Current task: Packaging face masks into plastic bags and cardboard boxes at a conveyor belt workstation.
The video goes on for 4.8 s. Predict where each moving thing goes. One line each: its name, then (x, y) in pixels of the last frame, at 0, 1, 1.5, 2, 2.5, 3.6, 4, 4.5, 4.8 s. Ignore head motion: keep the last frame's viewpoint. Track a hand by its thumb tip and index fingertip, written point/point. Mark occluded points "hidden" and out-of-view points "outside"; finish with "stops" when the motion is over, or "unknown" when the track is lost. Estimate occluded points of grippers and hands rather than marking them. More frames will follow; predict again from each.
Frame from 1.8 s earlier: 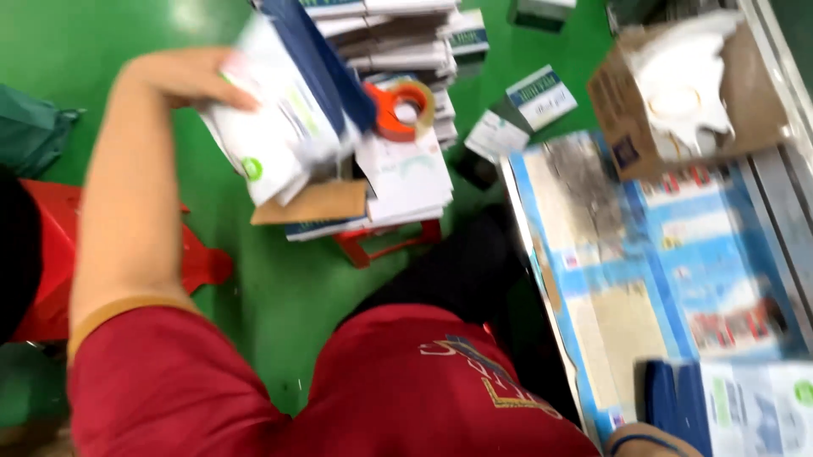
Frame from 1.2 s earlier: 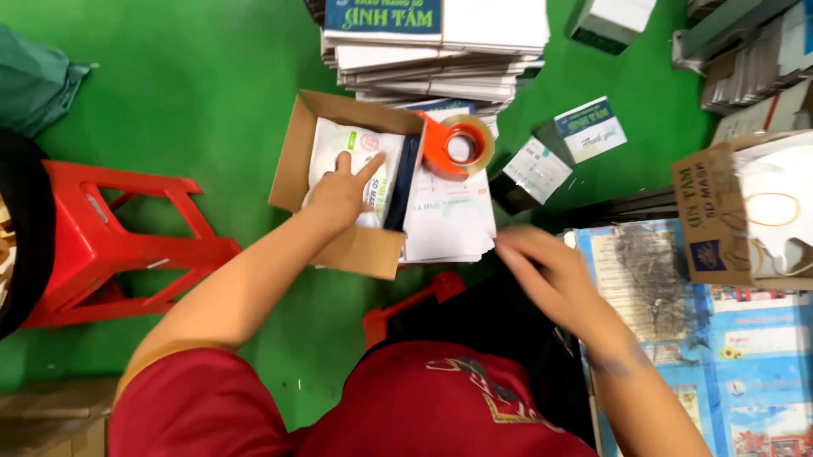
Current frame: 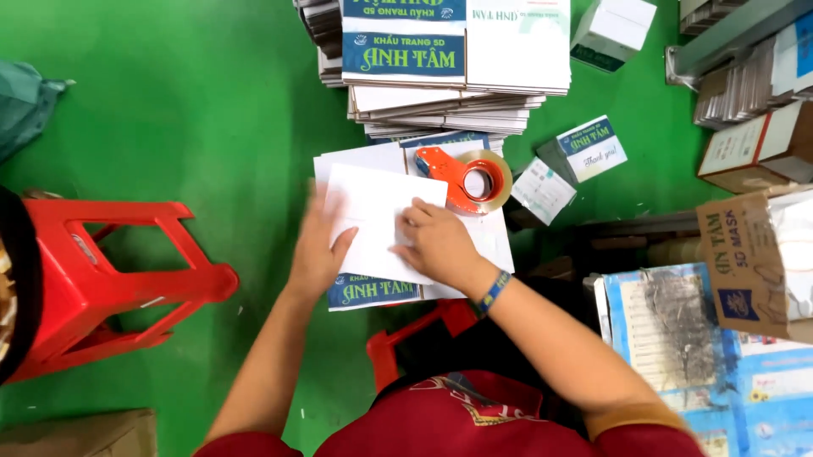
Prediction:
white and blue cardboard box: (381, 222) (378, 252) (358, 261) (349, 252) (349, 252) (373, 234) (384, 232) (384, 230) (387, 220)
orange tape dispenser: (470, 180) (389, 248) (385, 261) (361, 267) (330, 265) (365, 281) (480, 288) (490, 224) (508, 213)
left hand: (354, 233)/(322, 190) (344, 233)/(350, 212) (334, 224)/(322, 199) (340, 207)/(346, 214) (310, 193)/(311, 201) (323, 203)/(308, 170) (325, 201)/(317, 168) (336, 204)/(329, 172) (346, 211)/(328, 176)
right hand: (397, 248)/(403, 222) (413, 245)/(431, 240) (412, 252)/(430, 250) (403, 254)/(421, 250) (362, 226)/(417, 234) (418, 252)/(470, 263) (494, 267)/(524, 282) (470, 232)/(487, 241) (435, 236)/(458, 199)

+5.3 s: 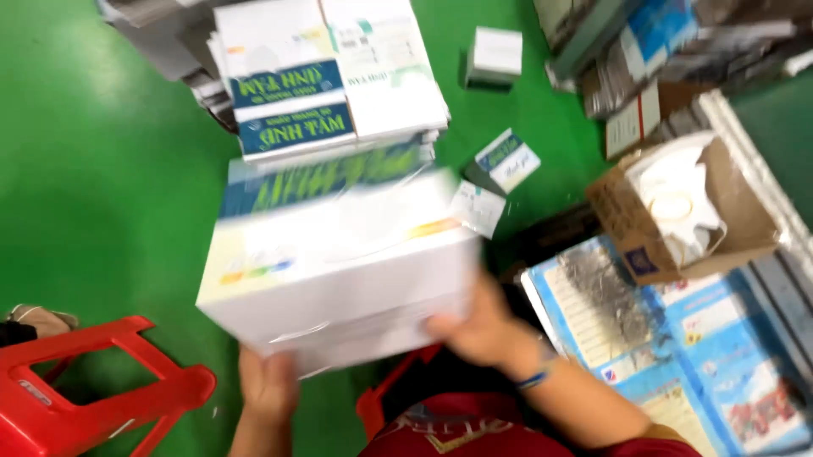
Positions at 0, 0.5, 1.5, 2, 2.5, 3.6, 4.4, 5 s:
white and blue cardboard box: (340, 260) (473, 2) hidden hidden hidden hidden hidden hidden
orange tape dispenser: (384, 248) (384, 248) (384, 248) (384, 248) (384, 248) (416, 221) (422, 242) (374, 259)
white and blue cardboard box: hidden hidden (325, 288) (302, 276) (298, 270) (322, 280) (353, 249) (359, 279)
left hand: (284, 323)/(274, 278) (392, 147)/(386, 114) (349, 364)/(344, 344) (309, 337)/(299, 290) (310, 342)/(263, 297) (277, 308)/(258, 275) (299, 259)/(300, 231) (305, 227)/(332, 235)
right hand: (435, 294)/(449, 222) (624, 212)/(635, 182) (387, 264)/(384, 239) (338, 249)/(343, 226) (315, 255)/(337, 267) (401, 244)/(398, 220) (457, 233)/(453, 227) (402, 247)/(403, 239)

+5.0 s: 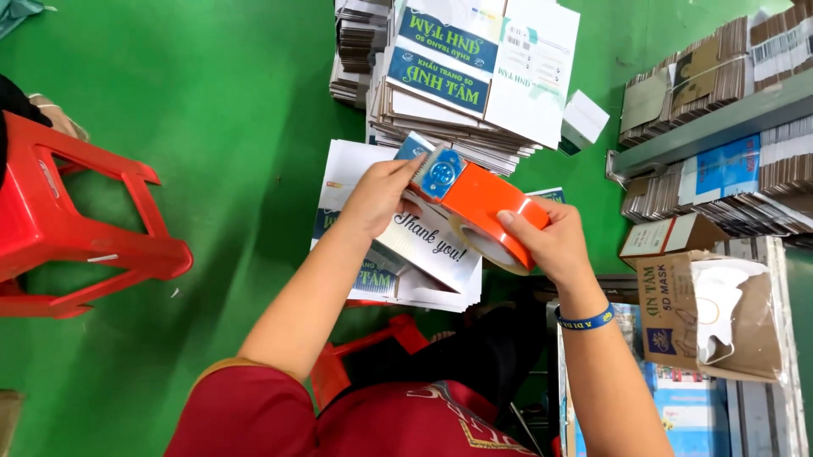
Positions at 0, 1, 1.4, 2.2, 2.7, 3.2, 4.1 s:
orange tape dispenser: (483, 209) (479, 209) (480, 216) (477, 214) (549, 276) (525, 307) (547, 184)
white and blue cardboard box: (432, 228) (432, 228) (432, 228) (430, 221) (451, 203) (461, 196) (405, 194)
left hand: (417, 157)/(431, 177) (381, 134)/(383, 157) (398, 133)/(392, 150) (425, 150)/(418, 108) (427, 147)/(417, 106) (428, 150)/(425, 111) (357, 208)/(315, 161)
right hand: (506, 213)/(502, 209) (506, 201)/(499, 206) (510, 200)/(503, 209) (487, 183)/(505, 211) (566, 276)/(570, 285) (544, 279)/(525, 294) (487, 209)/(492, 180)

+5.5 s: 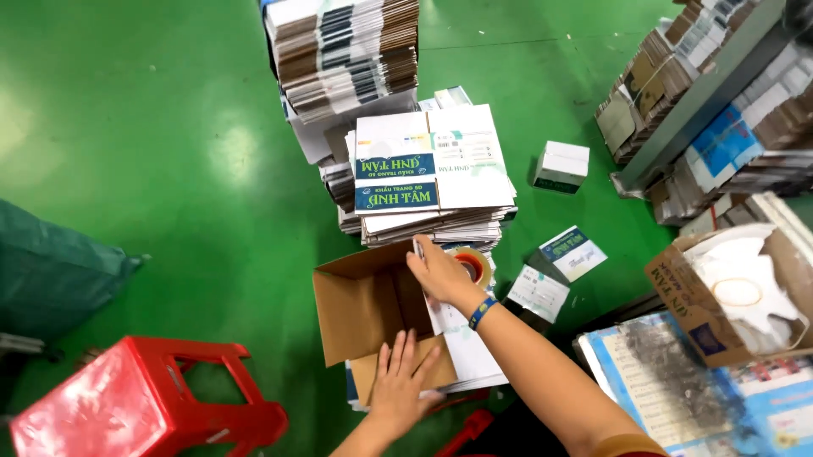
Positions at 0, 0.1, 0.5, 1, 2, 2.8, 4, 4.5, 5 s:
white and blue cardboard box: (379, 311) (380, 317) (356, 283) hidden hidden (499, 353) stops
left hand: (425, 385)/(433, 343) (440, 390)/(435, 342) (407, 321)/(379, 330) unknown
right hand: (411, 253)/(419, 234) (407, 257)/(415, 236) (591, 346)/(572, 328) outside outside outside outside outside outside

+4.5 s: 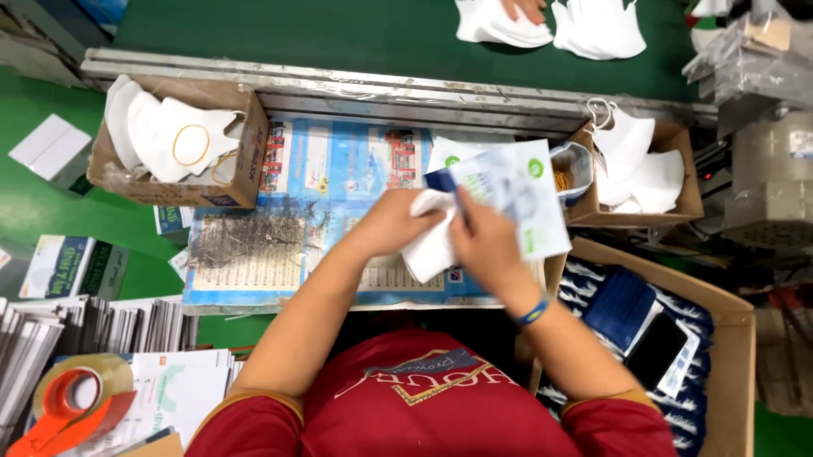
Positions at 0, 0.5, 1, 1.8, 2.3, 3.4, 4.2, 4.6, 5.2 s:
stack of white masks: (429, 237) (425, 227) (418, 219) hidden hidden hidden hidden hidden hidden
white and blue plastic mask bag: (506, 203) (479, 206) (465, 225) (463, 282) (458, 283) (442, 281) (350, 134) stops
stack of white masks: hidden hidden hidden hidden hidden hidden outside outside (438, 191)
left hand: (439, 214)/(439, 203) (433, 235)/(437, 225) (437, 230)/(444, 221) (455, 298)/(457, 291) (445, 267)/(440, 255) (432, 248)/(426, 239) (373, 193)/(367, 167) (491, 7)/outside (421, 211)/(418, 149)
right hand: (459, 217)/(461, 190) (450, 242)/(449, 211) (446, 258)/(445, 224) (458, 300)/(454, 244) (473, 266)/(471, 258) (491, 255)/(483, 250) (531, 19)/(550, 2) (503, 27)/(506, 15) (451, 205)/(442, 158)

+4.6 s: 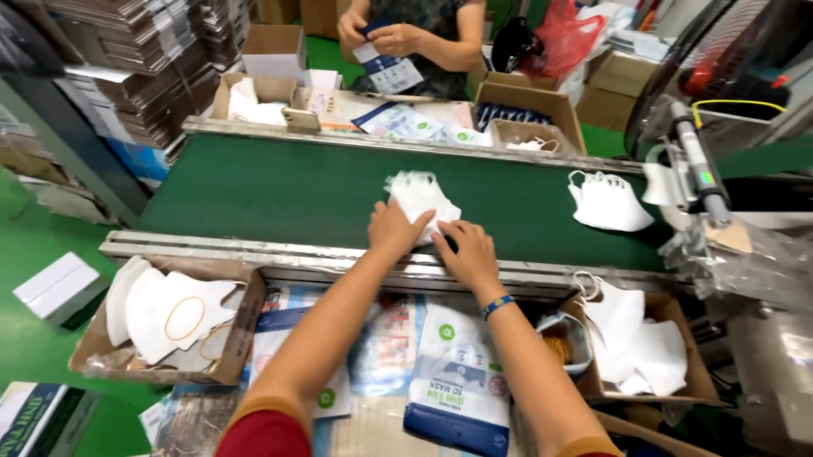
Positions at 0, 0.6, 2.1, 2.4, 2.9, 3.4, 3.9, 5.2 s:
stack of white masks: (423, 203) (363, 423) outside (413, 430) (375, 422) hidden hidden hidden
white and blue plastic mask bag: (460, 378) (460, 378) (455, 363) (470, 411) (452, 390) (381, 411) outside (277, 354)
left hand: (427, 219)/(395, 210) (344, 448)/(341, 375) outside/(441, 445) (392, 424)/(411, 399) (381, 408)/(383, 393) (373, 423)/(385, 415) outside (308, 395)/(304, 354)
right hand: (435, 239)/(441, 225) (376, 443)/(369, 381) (444, 384)/(430, 365) (441, 389)/(432, 378) (379, 419)/(384, 380) outside/(344, 428) outside/(427, 447) (492, 217)/(523, 197)

